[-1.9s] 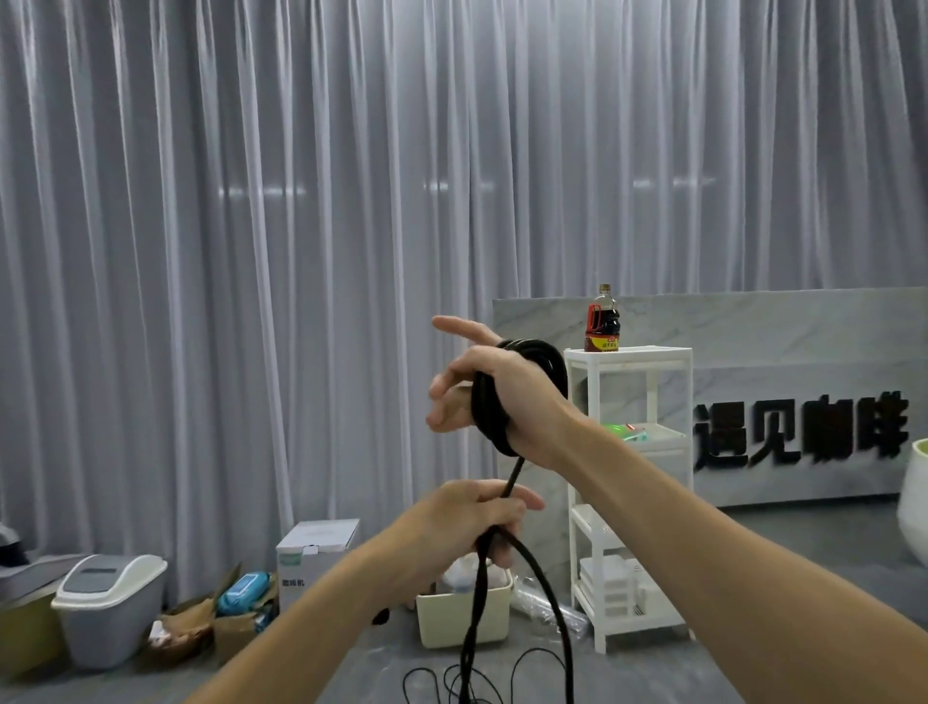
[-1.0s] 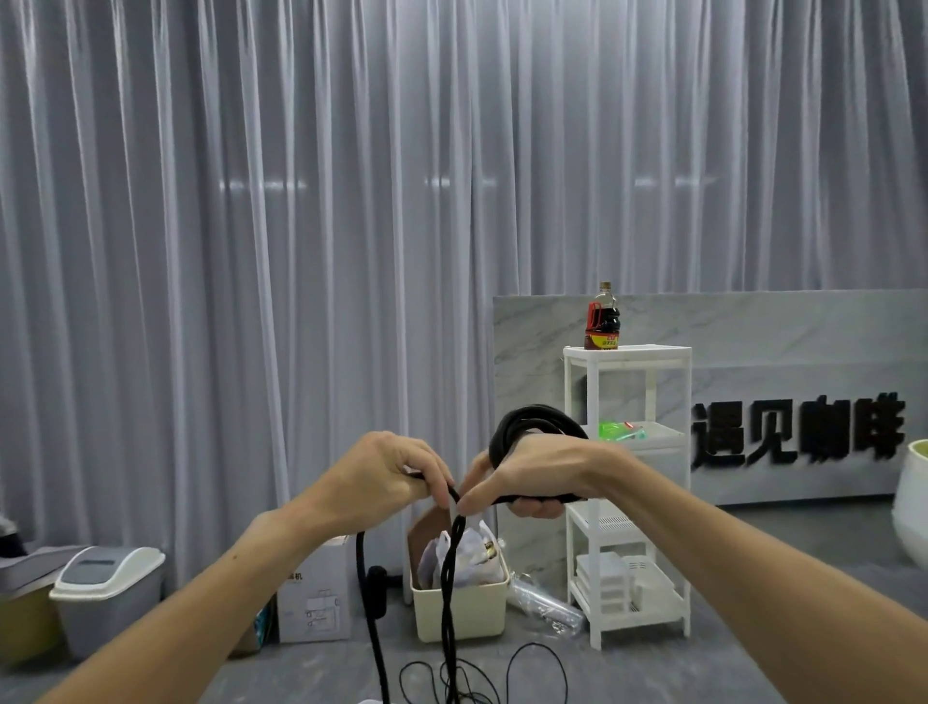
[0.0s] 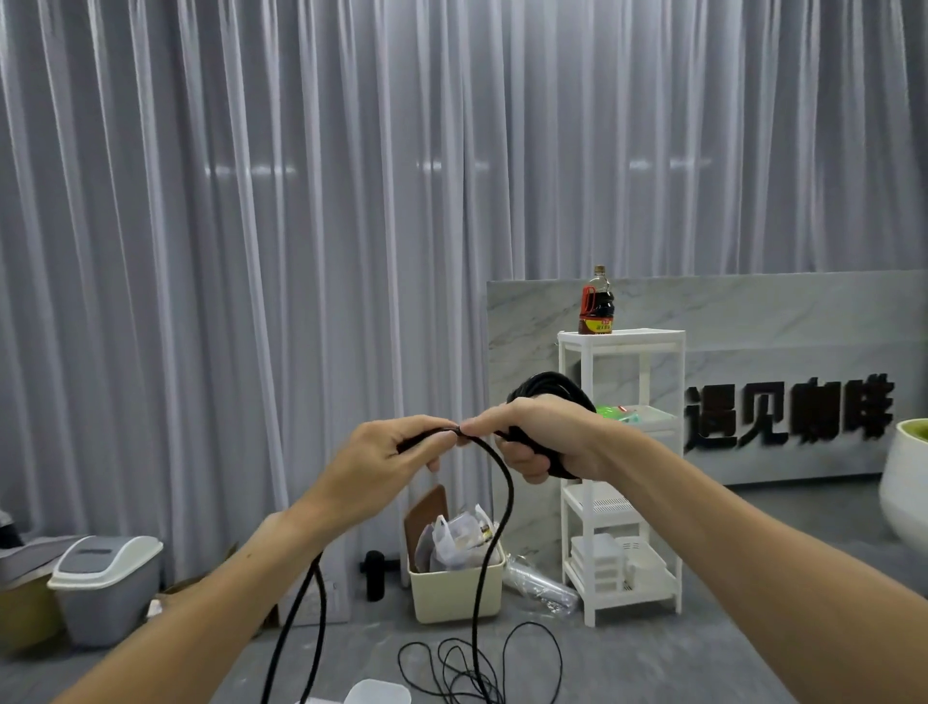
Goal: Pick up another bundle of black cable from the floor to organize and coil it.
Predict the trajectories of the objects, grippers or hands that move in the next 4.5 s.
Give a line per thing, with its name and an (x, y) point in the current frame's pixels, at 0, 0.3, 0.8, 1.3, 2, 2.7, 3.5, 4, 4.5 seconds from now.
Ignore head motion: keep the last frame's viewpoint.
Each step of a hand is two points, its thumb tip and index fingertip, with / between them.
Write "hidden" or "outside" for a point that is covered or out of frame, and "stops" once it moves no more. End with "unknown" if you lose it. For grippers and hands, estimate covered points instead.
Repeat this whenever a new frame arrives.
long black cable: (548, 389) (543, 429) (533, 430) (552, 362) (525, 400) (545, 402) (526, 343) (539, 342) (541, 341)
left hand: (453, 435)/(470, 429) (443, 400)/(426, 426) (462, 414)/(460, 411) (441, 384)/(452, 408) (418, 346)/(451, 377) (459, 398)/(454, 377) (446, 392)/(476, 404) (500, 409)/(466, 371) (446, 394)/(454, 378)
right hand: (461, 429)/(462, 449) (466, 410)/(456, 433) (460, 407)/(464, 422) (473, 406)/(466, 402) (446, 397)/(440, 418) (467, 395)/(474, 423) (435, 424)/(464, 428) (462, 402)/(466, 404) (460, 425)/(482, 424)

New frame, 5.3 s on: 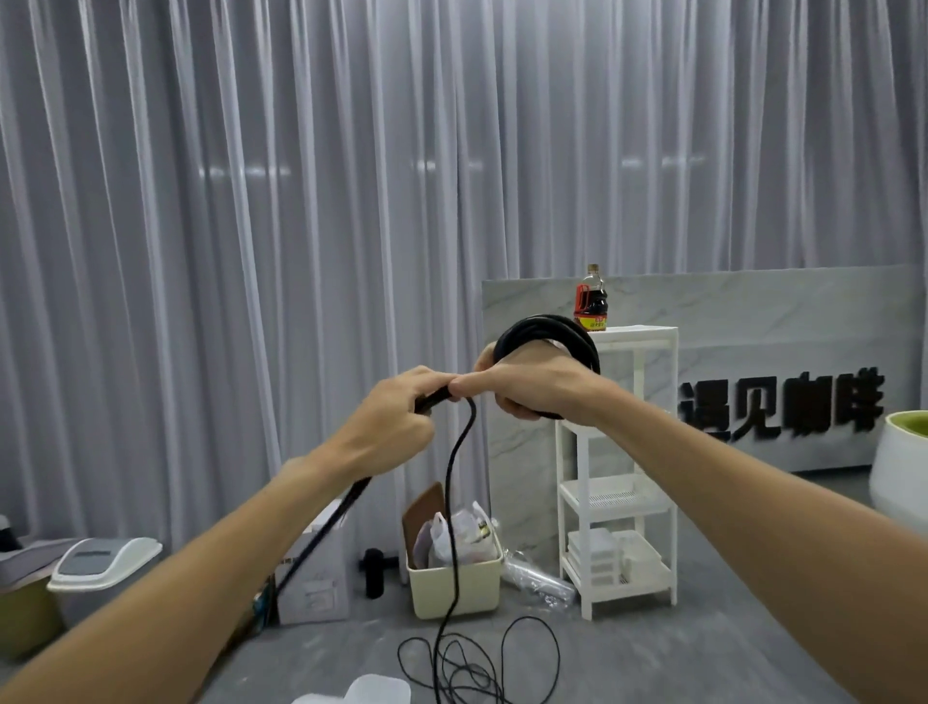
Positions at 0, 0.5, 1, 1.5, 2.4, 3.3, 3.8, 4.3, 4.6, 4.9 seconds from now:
long black cable: (542, 331) (536, 348) (536, 354) (539, 344) (521, 356) (530, 438) (529, 495) (513, 487) (520, 499) (539, 531)
left hand: (423, 419)/(474, 385) (422, 403)/(434, 392) (449, 382)/(456, 409) (413, 388)/(427, 424) (446, 415)/(450, 420) (460, 439)/(444, 448) (489, 415)/(491, 427) (495, 495)/(534, 496) (471, 527)/(525, 565) (467, 566)/(509, 613)
right hand: (450, 387)/(476, 399) (456, 400)/(472, 428) (456, 394)/(463, 414) (462, 418)/(459, 409) (446, 425)/(469, 436) (473, 484)/(471, 475) (468, 501)/(403, 507) (477, 439)/(439, 368) (489, 469)/(474, 404) (496, 546)/(468, 483)

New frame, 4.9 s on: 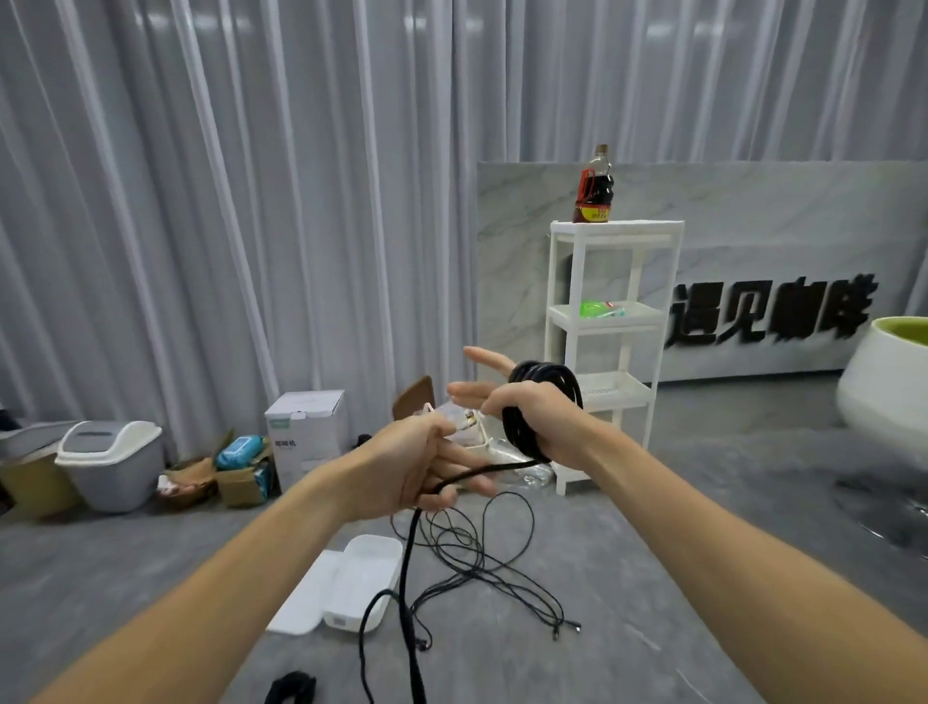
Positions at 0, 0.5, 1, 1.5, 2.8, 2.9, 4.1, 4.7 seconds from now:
long black cable: (529, 399) (511, 552) (499, 606) (500, 583) (506, 587) (509, 588) (534, 510) (539, 513)
left hand: (455, 430)/(496, 471) (451, 458)/(448, 516) (475, 509)/(480, 550) (440, 536)/(496, 558) (408, 540)/(437, 547) (407, 528)/(436, 533) (447, 541)/(470, 538) (464, 469)/(482, 474)
right hand: (485, 412)/(458, 353) (448, 524)/(439, 598) (447, 593)/(401, 608) (462, 528)/(424, 489) (448, 570)/(426, 605) (454, 559)/(423, 593) (496, 465)/(462, 479) (494, 466)/(460, 484)

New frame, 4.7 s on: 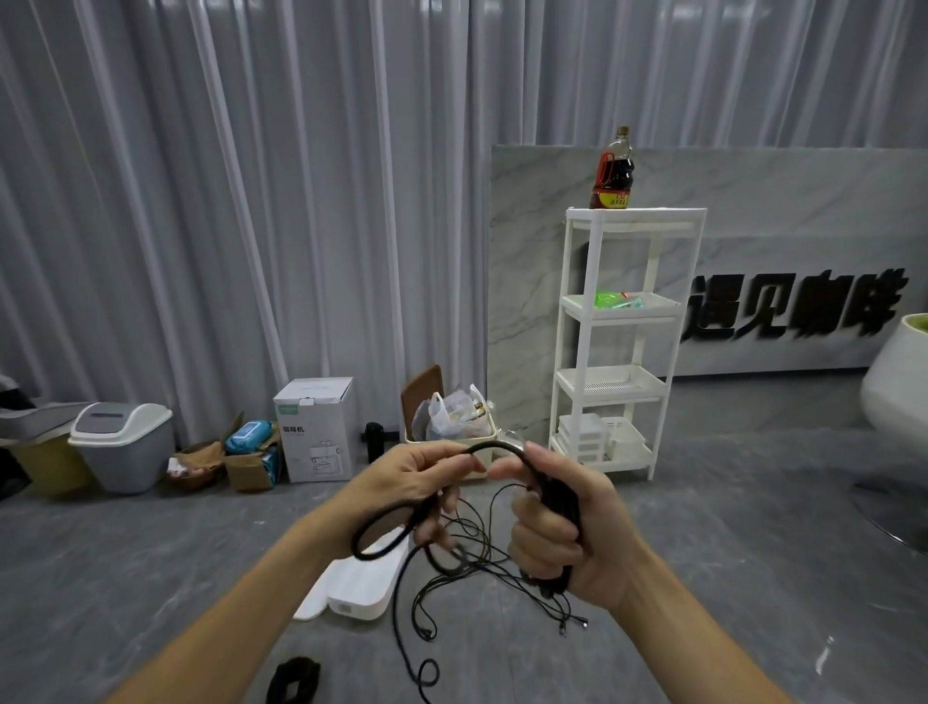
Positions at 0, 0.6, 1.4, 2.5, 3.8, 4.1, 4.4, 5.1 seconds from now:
long black cable: (557, 505) (539, 532) (563, 459) (522, 568) (546, 457) (518, 530) (520, 507) (472, 414)
left hand: (477, 456)/(496, 462) (499, 538)/(522, 514) (441, 597)/(512, 555) (507, 462)/(508, 464) (475, 476)/(474, 549) (453, 418)/(461, 498) (470, 380)/(475, 438) (410, 397)/(496, 438)
right hand: (510, 453)/(473, 472) (505, 457)/(463, 389) (497, 470)/(479, 392) (450, 554)/(409, 652) (477, 477)/(457, 483) (433, 480)/(419, 514) (457, 492)/(397, 522) (459, 328)/(420, 312)

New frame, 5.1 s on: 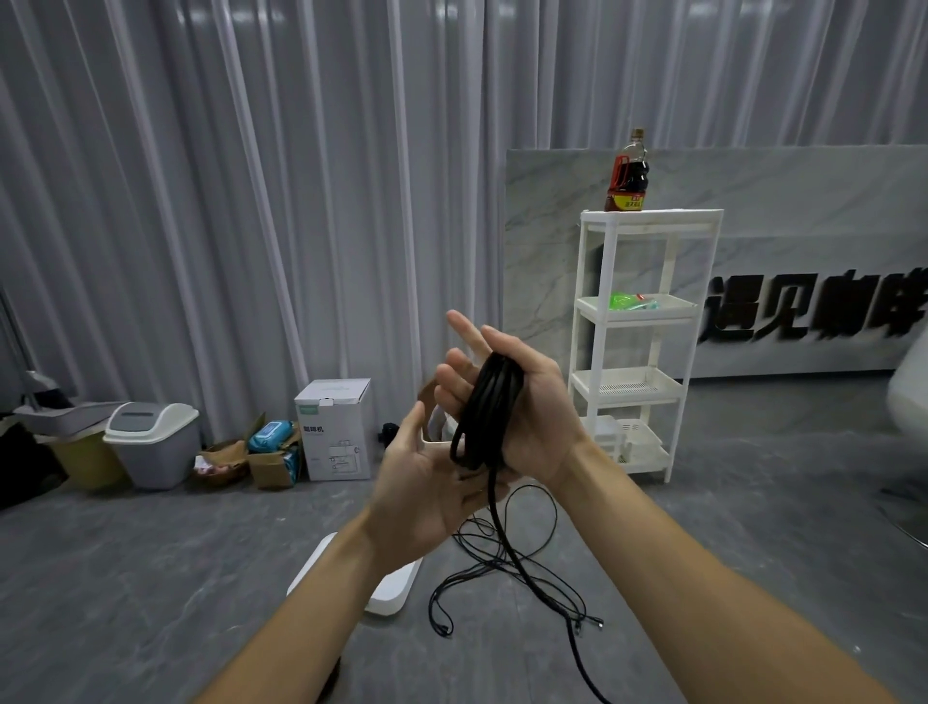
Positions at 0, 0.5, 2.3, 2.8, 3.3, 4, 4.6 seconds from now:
long black cable: (490, 411) (525, 421) (507, 512) (497, 527) (498, 484) (557, 425) (547, 503)
left hand: (432, 395)/(513, 434) (512, 453)/(524, 459) (490, 368)/(484, 427) (532, 426)/(497, 443) (480, 485)/(505, 493) (436, 424)/(521, 500) (485, 410)/(505, 483)
right hand: (478, 330)/(441, 315) (504, 346)/(479, 343) (456, 524)/(401, 561) (445, 519)/(396, 557) (462, 444)/(379, 439) (501, 396)/(500, 363) (479, 473)/(498, 535)

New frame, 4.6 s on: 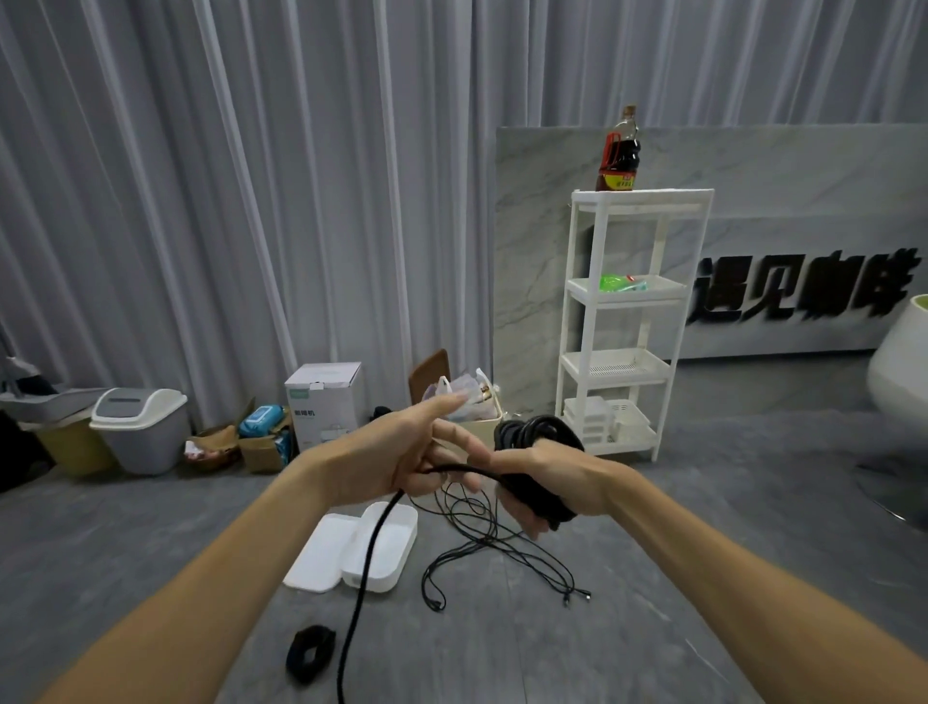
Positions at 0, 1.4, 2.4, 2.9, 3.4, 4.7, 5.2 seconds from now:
long black cable: (534, 479) (545, 437) (547, 500) (546, 464) (545, 434) (529, 486) (530, 501)
left hand: (472, 388)/(493, 460) (441, 422)/(520, 492) (525, 436)/(512, 423) unknown
right hand: (466, 450)/(485, 511) (507, 381)/(495, 356) unknown

